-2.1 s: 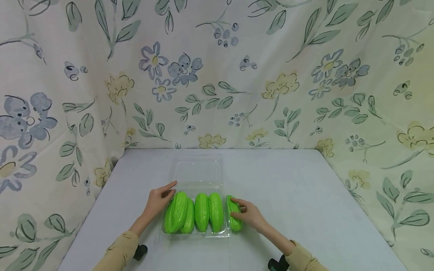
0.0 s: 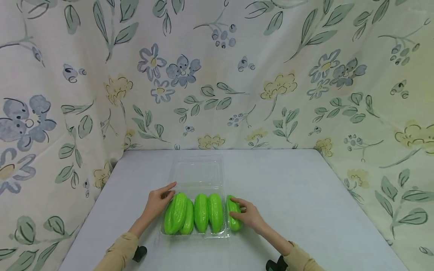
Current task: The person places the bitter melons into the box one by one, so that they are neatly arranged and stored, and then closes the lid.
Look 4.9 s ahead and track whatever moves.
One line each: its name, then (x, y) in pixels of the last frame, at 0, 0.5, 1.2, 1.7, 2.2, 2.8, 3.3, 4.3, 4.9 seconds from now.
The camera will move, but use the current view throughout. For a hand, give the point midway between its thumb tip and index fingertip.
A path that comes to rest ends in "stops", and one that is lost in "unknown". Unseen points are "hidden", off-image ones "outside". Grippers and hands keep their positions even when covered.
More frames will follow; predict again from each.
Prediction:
green bitter melon: (234, 214) (237, 203) (241, 195) (239, 194) (238, 195) (236, 196) (232, 197) (212, 205) (208, 208)
right hand: (229, 208) (235, 198) (239, 190) (238, 188) (236, 189) (233, 189) (229, 191) (209, 198) (205, 204)

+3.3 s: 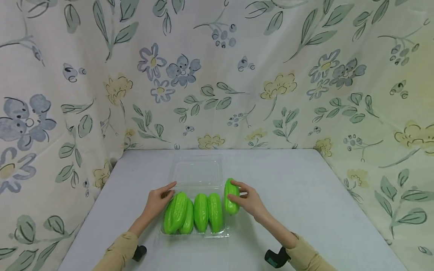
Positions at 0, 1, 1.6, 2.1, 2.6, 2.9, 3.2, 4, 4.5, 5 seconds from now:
green bitter melon: (232, 196) (212, 204) (208, 208) (208, 209) (208, 208) (208, 208) (208, 209) (208, 209) (215, 205) (219, 200)
clear plastic hinged box: (195, 205) (195, 205) (195, 205) (195, 205) (195, 205) (195, 205) (195, 205) (196, 205) (202, 198) (206, 202)
left hand: (174, 188) (173, 188) (173, 188) (173, 188) (173, 187) (170, 183) (159, 174) (168, 178) (172, 175) (174, 185)
right hand: (229, 190) (209, 197) (204, 204) (203, 204) (203, 204) (203, 203) (216, 186) (224, 180) (232, 173) (238, 184)

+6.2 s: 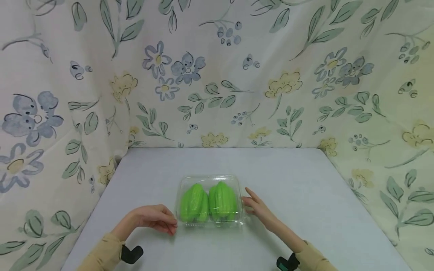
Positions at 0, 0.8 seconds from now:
green bitter melon: (223, 199) (230, 185)
clear plastic hinged box: (209, 201) (217, 187)
left hand: (175, 228) (187, 206)
right hand: (244, 195) (242, 209)

